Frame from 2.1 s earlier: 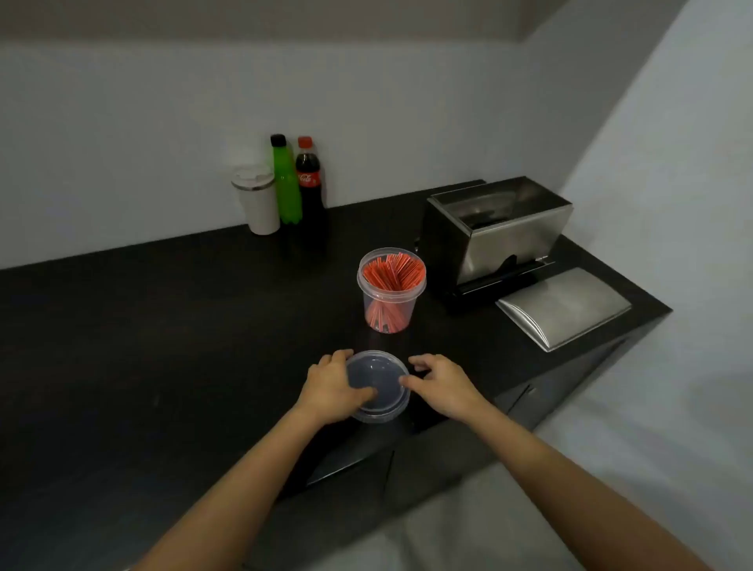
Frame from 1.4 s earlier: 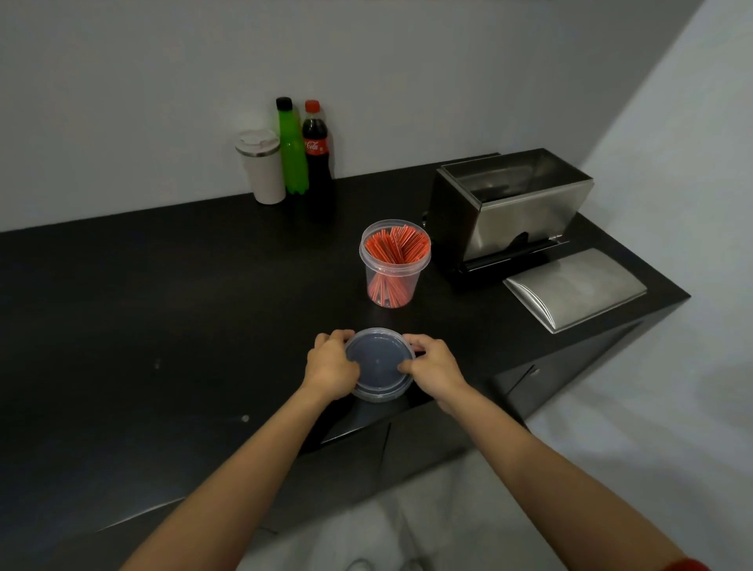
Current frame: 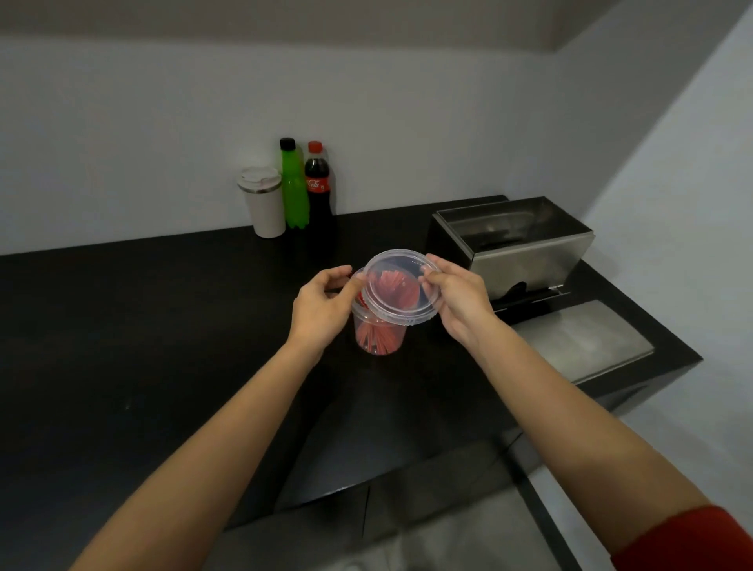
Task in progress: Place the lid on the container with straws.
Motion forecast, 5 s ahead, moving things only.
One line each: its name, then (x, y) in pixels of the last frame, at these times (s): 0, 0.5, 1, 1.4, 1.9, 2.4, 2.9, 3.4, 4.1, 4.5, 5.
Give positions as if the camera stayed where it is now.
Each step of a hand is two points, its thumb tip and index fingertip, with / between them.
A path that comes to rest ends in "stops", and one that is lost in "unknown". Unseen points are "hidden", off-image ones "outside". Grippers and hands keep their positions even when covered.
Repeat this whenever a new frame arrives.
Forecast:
clear round plastic lid: (401, 286) (381, 276) (382, 289) (381, 288) (381, 288) (381, 289) (381, 288) (376, 287) (376, 287) (380, 288) (382, 285)
left hand: (361, 273)/(350, 263) (355, 259)/(349, 257) (358, 274)/(354, 273) (356, 271)/(351, 267) (363, 266)/(360, 274) (373, 259)/(368, 281) (372, 258)/(367, 279) (374, 274)/(357, 266) (379, 282)/(351, 263) (384, 299)/(366, 301) (376, 292)/(357, 289)
right hand: (424, 273)/(426, 259) (403, 256)/(402, 252) (401, 269)/(399, 264) (405, 267)/(401, 264) (386, 268)/(388, 281) (389, 257)/(390, 291) (389, 259)/(393, 287) (387, 260)/(399, 267) (393, 261)/(406, 270) (404, 262)/(404, 281) (411, 262)/(417, 279)

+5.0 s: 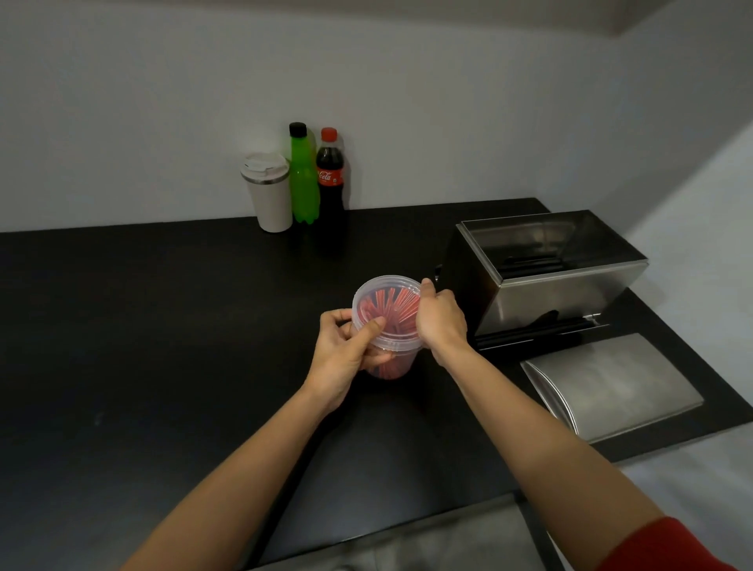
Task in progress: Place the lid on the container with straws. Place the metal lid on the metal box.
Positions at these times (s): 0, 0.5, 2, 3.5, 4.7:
clear container of red straws: (391, 339) (389, 344) (387, 341) (372, 334) (372, 334)
left hand: (382, 319)/(361, 309) (370, 278)/(384, 298) (377, 268)/(370, 293) (499, 286)/(488, 269) (592, 398)/(554, 349)
right hand: (427, 279)/(432, 296) (391, 273)/(400, 301) (402, 267)/(412, 295) (524, 303)/(523, 310) (647, 373)/(672, 359)

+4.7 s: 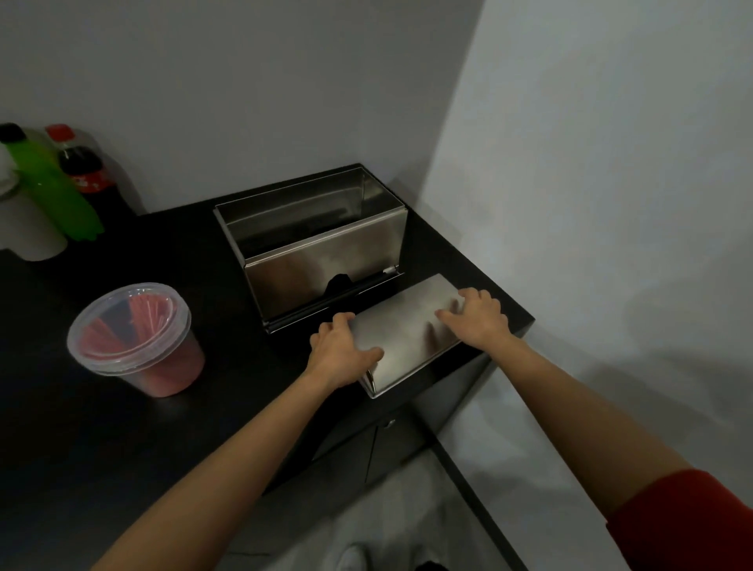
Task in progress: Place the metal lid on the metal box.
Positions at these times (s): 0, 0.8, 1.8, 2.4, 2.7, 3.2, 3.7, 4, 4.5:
curved metal lid: (408, 331) (415, 330) (419, 327) (410, 317) (403, 303) (370, 236) (305, 181) (299, 192) (308, 199)
left hand: (379, 349)/(350, 311) (382, 370)/(338, 317) (365, 337)/(323, 318) (352, 318)/(321, 319) (346, 306)/(312, 304) (298, 238)/(270, 225) (221, 186)/(188, 176) (228, 197)/(193, 186) (243, 199)/(198, 200)
right hand: (435, 309)/(461, 290) (461, 284)/(470, 303) (454, 292)/(455, 303) (464, 271)/(460, 289) (462, 260)/(461, 252) (441, 196)/(442, 187) (380, 139)/(385, 164) (368, 153)/(365, 152) (373, 160)/(372, 167)

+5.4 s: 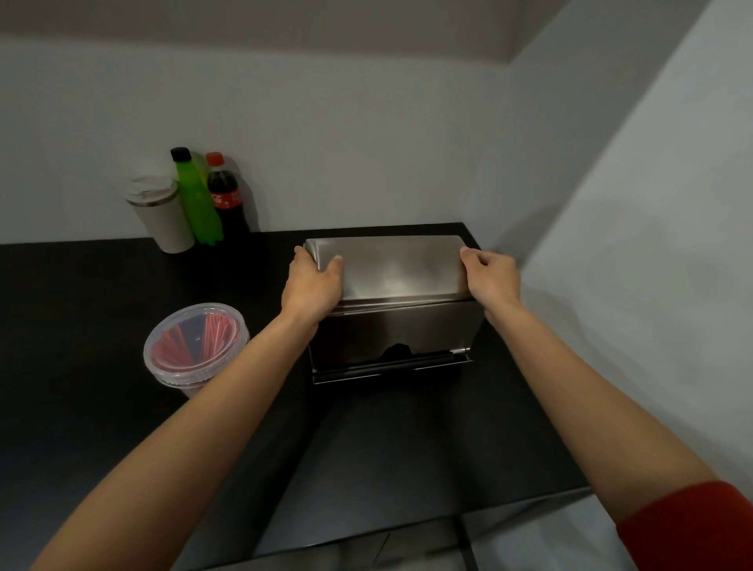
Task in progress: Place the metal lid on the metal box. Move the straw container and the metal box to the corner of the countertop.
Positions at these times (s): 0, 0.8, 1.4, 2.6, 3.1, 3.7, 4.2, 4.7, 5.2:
clear round plastic lid: (195, 340) (195, 340) (195, 340) (195, 340) (200, 338) (211, 327) (224, 292) (244, 259) (261, 230)
clear container of red straws: (201, 363) (201, 363) (201, 363) (201, 363) (203, 369) (215, 356) (224, 320) (243, 284) (259, 251)
left hand: (338, 255)/(294, 241) (344, 268)/(314, 248) (339, 271)/(299, 243) (185, 368)/(153, 282) (193, 410)/(167, 318) (215, 393)/(196, 333) (221, 342)/(206, 296) (231, 305)/(221, 266) (251, 266)/(241, 238)
right hand: (464, 246)/(464, 250) (461, 249)/(466, 248) (457, 253)/(471, 241) (209, 318)/(243, 289) (192, 366)/(262, 332) (196, 354)/(241, 333) (214, 318)/(252, 296) (232, 302)/(269, 270) (248, 268)/(283, 247)

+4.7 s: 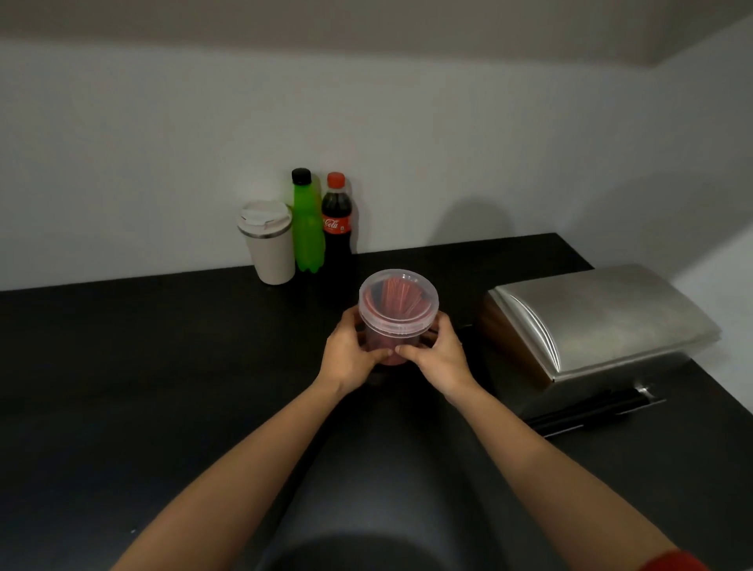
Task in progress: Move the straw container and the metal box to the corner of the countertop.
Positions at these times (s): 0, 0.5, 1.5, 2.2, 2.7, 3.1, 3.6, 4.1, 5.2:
clear round plastic lid: (399, 298) (395, 260) (393, 223) stops
clear container of red straws: (395, 325) (392, 284) (391, 247) stops
stainless steel dispenser box: (574, 373) (574, 373) (574, 373) (574, 373) (574, 373) (574, 373) (574, 373) (574, 373) (589, 365)
left hand: (392, 352)/(365, 305) (392, 302)/(368, 269) (383, 269)/(366, 246) (385, 266)/(367, 245) (386, 267)/(366, 246) (381, 270)/(361, 247) (409, 268)/(399, 247) (539, 302)/(499, 259) (578, 448)/(505, 352)
right hand: (392, 348)/(419, 307) (385, 303)/(412, 276) (387, 263)/(407, 242) (386, 260)/(403, 240) (386, 264)/(398, 244) (381, 263)/(399, 252) (410, 245)/(453, 219) (549, 259)/(575, 221) (644, 418)/(672, 349)

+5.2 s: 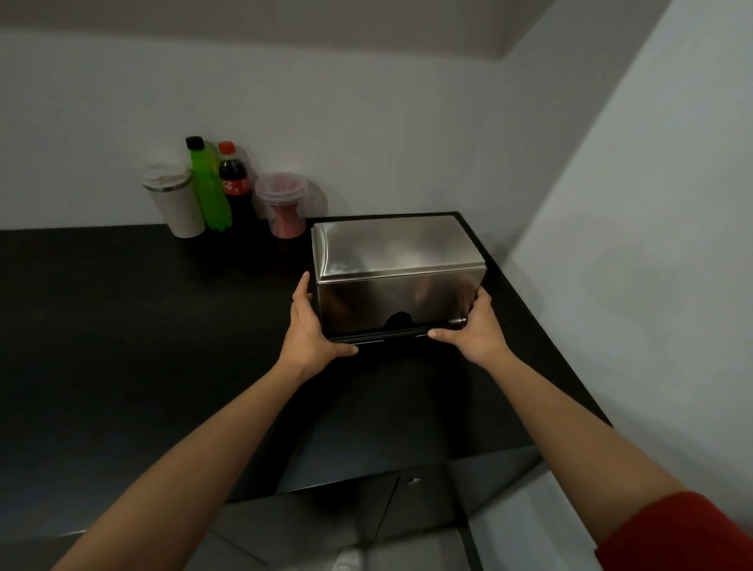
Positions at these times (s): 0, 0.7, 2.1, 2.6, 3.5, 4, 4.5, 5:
curved metal lid: (398, 246) (398, 245) (378, 193) (374, 184) (374, 175) stops
stainless steel dispenser box: (398, 294) (397, 296) (382, 242) (378, 230) (376, 216) (375, 213) stops
left hand: (359, 350)/(306, 270) (357, 346)/(314, 270) (343, 269)/(312, 224) (340, 258)/(314, 215) (340, 246)/(317, 209) (340, 246)/(316, 209) (339, 244)/(315, 215) (324, 237)/(302, 221)
right hand: (428, 334)/(469, 284) (431, 333)/(464, 291) (406, 262)/(432, 236) (402, 253)/(426, 232) (400, 243)/(424, 224) (400, 241)/(422, 221) (404, 240)/(422, 224) (396, 237)/(422, 227)

